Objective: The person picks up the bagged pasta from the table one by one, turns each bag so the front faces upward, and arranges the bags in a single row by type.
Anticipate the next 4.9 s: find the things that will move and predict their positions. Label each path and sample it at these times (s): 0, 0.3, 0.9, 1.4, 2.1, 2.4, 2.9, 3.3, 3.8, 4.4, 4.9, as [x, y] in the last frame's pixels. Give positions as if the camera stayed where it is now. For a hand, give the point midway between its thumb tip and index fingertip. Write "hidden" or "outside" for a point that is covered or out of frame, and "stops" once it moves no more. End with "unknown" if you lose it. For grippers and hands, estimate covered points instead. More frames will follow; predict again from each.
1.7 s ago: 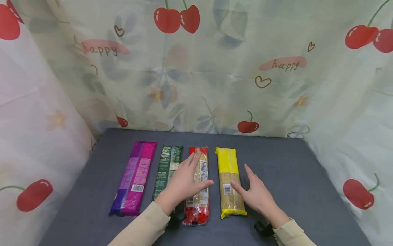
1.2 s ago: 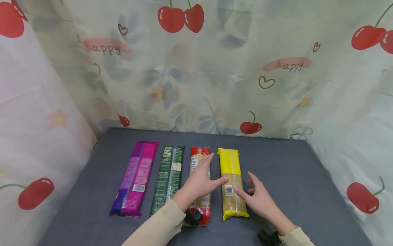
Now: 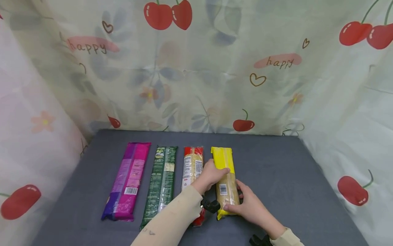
yellow pasta bag: [225, 181] [226, 181] [226, 178] [224, 173] [225, 171] [224, 169] [223, 163] [222, 162] [219, 164] [216, 168] [217, 173]
left hand: [222, 165] [223, 166] [220, 162] [216, 156] [216, 153] [216, 153] [217, 151] [215, 150] [212, 153] [209, 153] [211, 156]
right hand: [228, 189] [228, 190] [228, 190] [228, 184] [229, 183] [230, 182] [235, 178] [234, 178] [229, 183] stops

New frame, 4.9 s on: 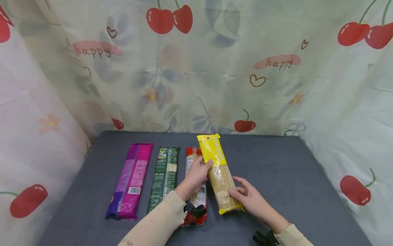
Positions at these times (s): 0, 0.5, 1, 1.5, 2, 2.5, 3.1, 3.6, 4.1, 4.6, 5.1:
yellow pasta bag: [219, 173] [222, 174] [232, 169] [250, 165] [257, 162] stops
left hand: [212, 156] [217, 160] [228, 169] [245, 182] [256, 184] [253, 187] [225, 170] [202, 161] [192, 157] [198, 154] [198, 155]
right hand: [229, 180] [231, 181] [240, 177] [256, 172] [263, 166] [265, 167] [247, 160] [230, 167] [214, 176] [205, 184] [200, 191]

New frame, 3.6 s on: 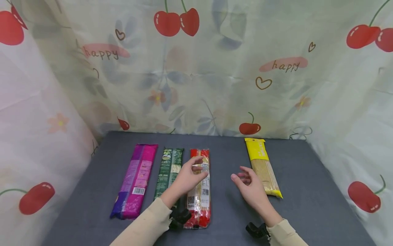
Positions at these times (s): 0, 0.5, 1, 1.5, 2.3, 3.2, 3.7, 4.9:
red pasta bag: [199, 187] [199, 187] [199, 187] [199, 186] [198, 188] [201, 188] [205, 181] [211, 164]
left hand: [206, 163] [196, 158] [202, 155] [202, 156] [200, 157] [201, 156] [203, 150] [201, 144]
right hand: [234, 169] [218, 178] [209, 186] [204, 193] [201, 193] [202, 187] [207, 180] [214, 172]

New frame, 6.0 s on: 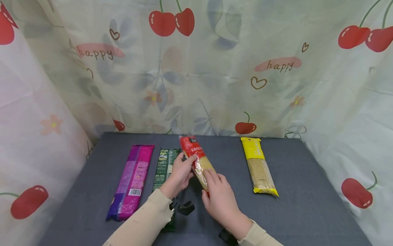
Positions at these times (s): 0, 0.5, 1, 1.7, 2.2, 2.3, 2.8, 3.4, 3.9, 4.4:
red pasta bag: [203, 169] [203, 172] [203, 174] [204, 175] [212, 171] [214, 171] [226, 165] [231, 165] [230, 168] [230, 168]
left hand: [194, 150] [192, 147] [194, 147] [195, 151] [205, 156] [208, 158] [220, 170] [226, 175] [223, 180] [223, 181]
right hand: [202, 179] [210, 175] [211, 177] [210, 177] [218, 173] [221, 173] [230, 167] [236, 166] stops

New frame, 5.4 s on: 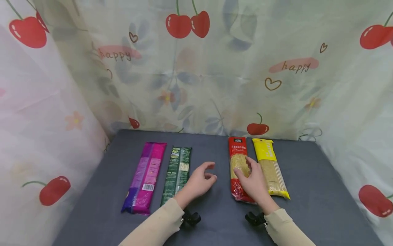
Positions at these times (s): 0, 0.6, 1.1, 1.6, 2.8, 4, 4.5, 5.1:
green pasta bag: [176, 182] [176, 182] [176, 182] [176, 182] [176, 185] [177, 176] [183, 173] [191, 165]
left hand: [216, 168] [197, 160] [192, 158] [187, 155] [185, 150] [180, 138] [182, 133] [187, 131]
right hand: [238, 161] [222, 162] [210, 168] [197, 175] [182, 193] [186, 183] [190, 180] [198, 174]

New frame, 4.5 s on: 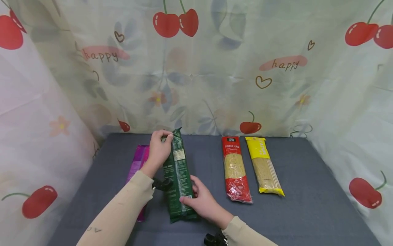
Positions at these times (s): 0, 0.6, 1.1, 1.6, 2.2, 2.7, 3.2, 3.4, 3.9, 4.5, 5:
green pasta bag: [177, 176] [185, 167] [190, 162] [189, 159] [188, 160] [187, 164] [189, 171] [191, 173] [195, 171] [204, 171] [204, 170]
left hand: [174, 134] [180, 133] [179, 134] [174, 137] [173, 137] [173, 138] [180, 140] [183, 142] [191, 150] [198, 162] [198, 160]
right hand: [184, 183] [193, 175] [199, 171] [196, 173] [194, 176] [198, 174] [197, 183] [197, 185] [201, 183] [208, 180] [208, 178]

